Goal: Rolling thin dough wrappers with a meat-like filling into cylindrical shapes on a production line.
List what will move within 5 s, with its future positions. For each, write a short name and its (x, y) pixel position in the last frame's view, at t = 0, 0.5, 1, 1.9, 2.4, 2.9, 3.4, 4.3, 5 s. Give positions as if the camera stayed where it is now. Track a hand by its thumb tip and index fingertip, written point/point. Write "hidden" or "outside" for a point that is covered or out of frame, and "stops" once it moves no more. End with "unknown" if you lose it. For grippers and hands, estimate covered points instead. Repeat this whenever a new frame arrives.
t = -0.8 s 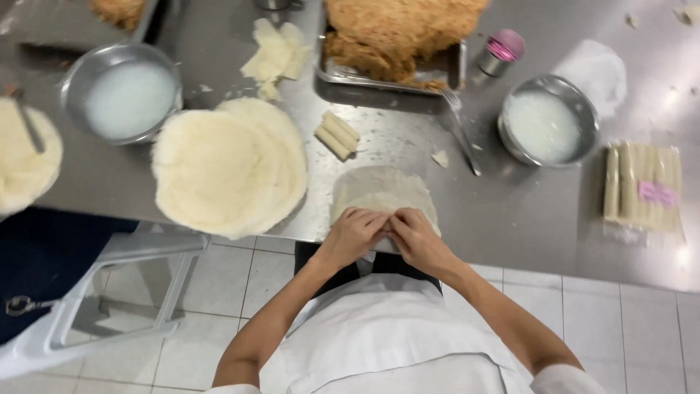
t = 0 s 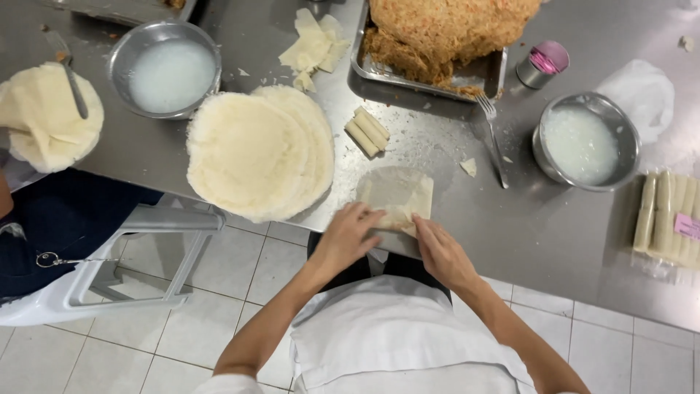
thin dough wrapper with filling (spring roll): (397, 204) (410, 203) (407, 203) (408, 215) (409, 206) (412, 196) (415, 189) (410, 198) (336, 147)
left hand: (379, 239)/(386, 214) (408, 232)/(417, 207) (411, 233)/(420, 213) (418, 249)/(425, 221) (400, 227)/(404, 213) (410, 193)/(407, 190) (410, 181)/(409, 179) (406, 205)/(413, 194) (316, 182)/(289, 153)
right hand: (419, 237)/(409, 216) (456, 211)/(452, 199) (427, 216)/(418, 200) (400, 195)/(390, 177) (418, 235)/(415, 221) (420, 197)/(416, 192) (425, 185)/(422, 181) (422, 204)/(417, 194) (356, 161)/(362, 137)

